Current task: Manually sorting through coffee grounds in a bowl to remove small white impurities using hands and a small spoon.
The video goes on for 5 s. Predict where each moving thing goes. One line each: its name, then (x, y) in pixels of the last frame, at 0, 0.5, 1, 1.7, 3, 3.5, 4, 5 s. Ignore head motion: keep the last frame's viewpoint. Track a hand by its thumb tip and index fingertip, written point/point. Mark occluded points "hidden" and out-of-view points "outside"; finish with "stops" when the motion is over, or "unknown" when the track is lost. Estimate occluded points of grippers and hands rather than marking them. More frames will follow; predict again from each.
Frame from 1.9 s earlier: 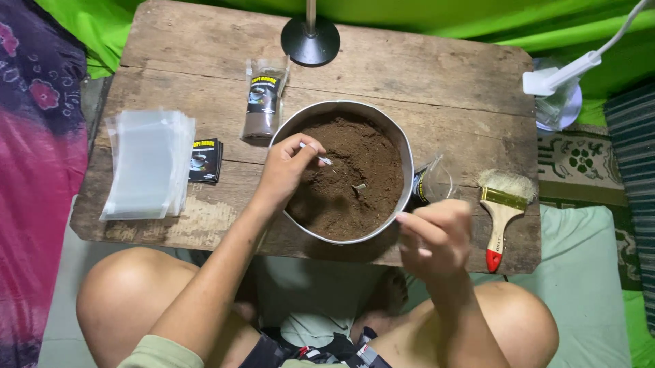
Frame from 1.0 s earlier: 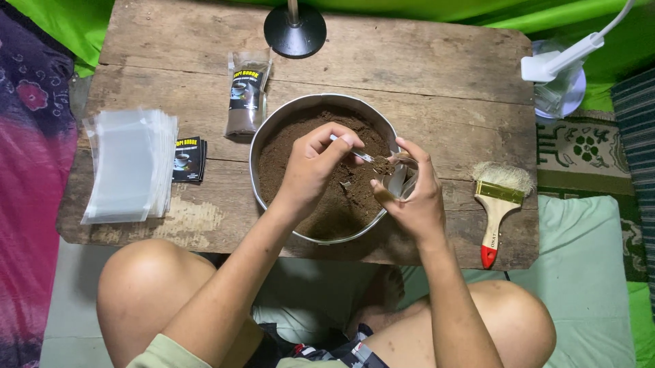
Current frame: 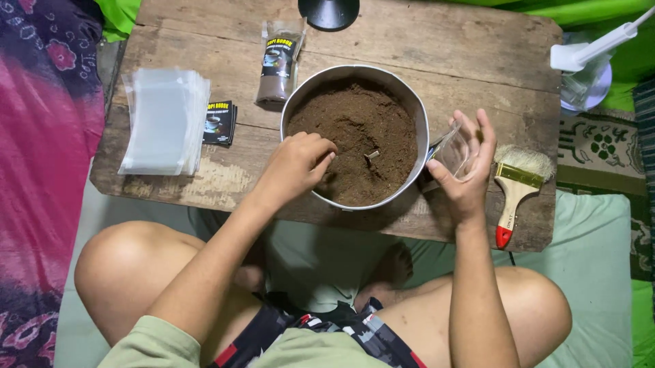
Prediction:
small metal spoon: (384, 131) (355, 130) (332, 130) (351, 115) hidden (333, 102) (342, 128) (342, 129)
small metal spoon: (372, 155) (372, 155) (371, 156) (366, 127) (364, 153) (370, 109) (366, 135) (366, 172)
left hand: (331, 157)/(334, 151) (326, 166)/(327, 160) (326, 133)/(333, 126) (349, 115)/(355, 112) (323, 158)/(330, 150) (331, 106)/(334, 100) (344, 128)/(347, 125) (327, 173)/(332, 170)
right hand: (423, 163)/(481, 112) (418, 196)/(429, 178) (368, 167)/(373, 140) (369, 127)/(362, 120) (364, 155)/(360, 149) (376, 117)/(372, 108) (368, 137)/(362, 133) (366, 175)/(361, 168)

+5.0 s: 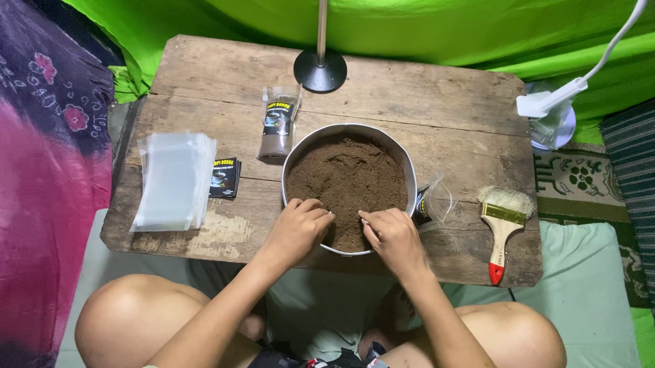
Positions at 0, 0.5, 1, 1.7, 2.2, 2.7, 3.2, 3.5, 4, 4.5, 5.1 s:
small metal spoon: (339, 182) (339, 183) (336, 192) (331, 207) (330, 205) (337, 186) (332, 183) (329, 192) (333, 204) stops
small metal spoon: (363, 220) (357, 195) (362, 161) (360, 209) (358, 209) (357, 192) (355, 180) (358, 198) (355, 211) (356, 205) (354, 205)
left hand: (327, 223)/(332, 220) (336, 197)/(341, 190) (328, 161)/(329, 158) (325, 213)/(328, 207) (326, 218)/(332, 211) (333, 190)/(336, 184) (328, 170)/(332, 174) (320, 177)/(327, 181) (326, 185)/(331, 189) (327, 186)/(331, 190) (330, 188)/(334, 194)
right hand: (364, 224)/(359, 217) (359, 199)/(355, 191) (364, 173)/(362, 166) (366, 217)/(362, 212) (365, 221)/(357, 213) (359, 196)/(354, 190) (360, 189)/(354, 182) (370, 203)/(359, 200) (360, 212)/(354, 210) (367, 206)/(360, 205) (365, 204)/(357, 205)

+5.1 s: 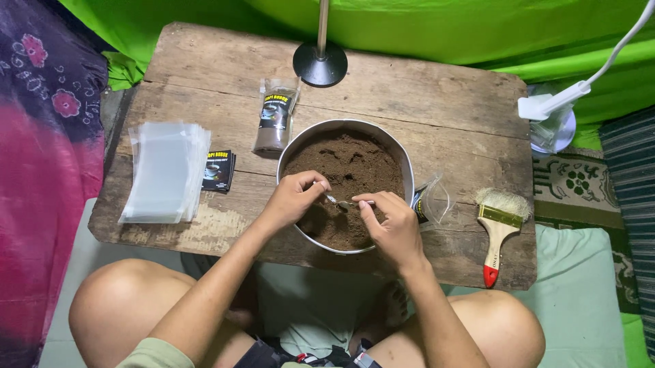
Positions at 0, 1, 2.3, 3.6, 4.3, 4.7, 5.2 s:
small metal spoon: (332, 199) (331, 200) (329, 180) (369, 168) (341, 184) (335, 187) hidden
small metal spoon: (351, 202) (355, 203) (366, 202) stops
open clear pouch with black label: (431, 201) (431, 201) (431, 201) (452, 212) (436, 200) stops
left hand: (327, 184)/(331, 190) (326, 183)/(333, 188) (319, 163)/(326, 168) (355, 159)/(364, 158) (329, 175)/(336, 174) (324, 186)/(332, 180) (335, 218)/(336, 213)
right hand: (362, 201)/(354, 202) (365, 201)/(357, 202) (369, 221)/(371, 194) (426, 216)/(484, 185) (415, 204)/(463, 169) (411, 211)/(457, 170) (388, 240)/(377, 232)

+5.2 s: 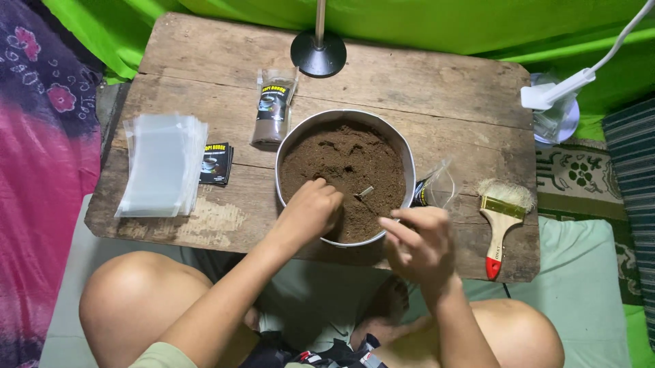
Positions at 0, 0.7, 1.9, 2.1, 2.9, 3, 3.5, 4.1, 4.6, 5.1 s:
small metal spoon: hidden hidden (328, 163) (325, 182) (331, 194) stops
small metal spoon: (365, 192) (372, 172) (365, 195) (364, 198) (353, 199) (354, 195) (347, 197) (350, 203) (356, 202) (355, 199)
left hand: (334, 211)/(335, 206) (337, 194)/(331, 194) (329, 174)/(332, 176) (319, 168)/(325, 172) (328, 180)/(334, 184) stops
right hand: (388, 232)/(377, 224) (372, 177)/(369, 171) (366, 201)/(359, 192) (371, 203)/(361, 197) (357, 200)/(349, 195) (361, 196)/(351, 192) (355, 202)/(345, 197) (361, 210)/(346, 206) (362, 206)/(354, 200) (362, 204)/(352, 198)

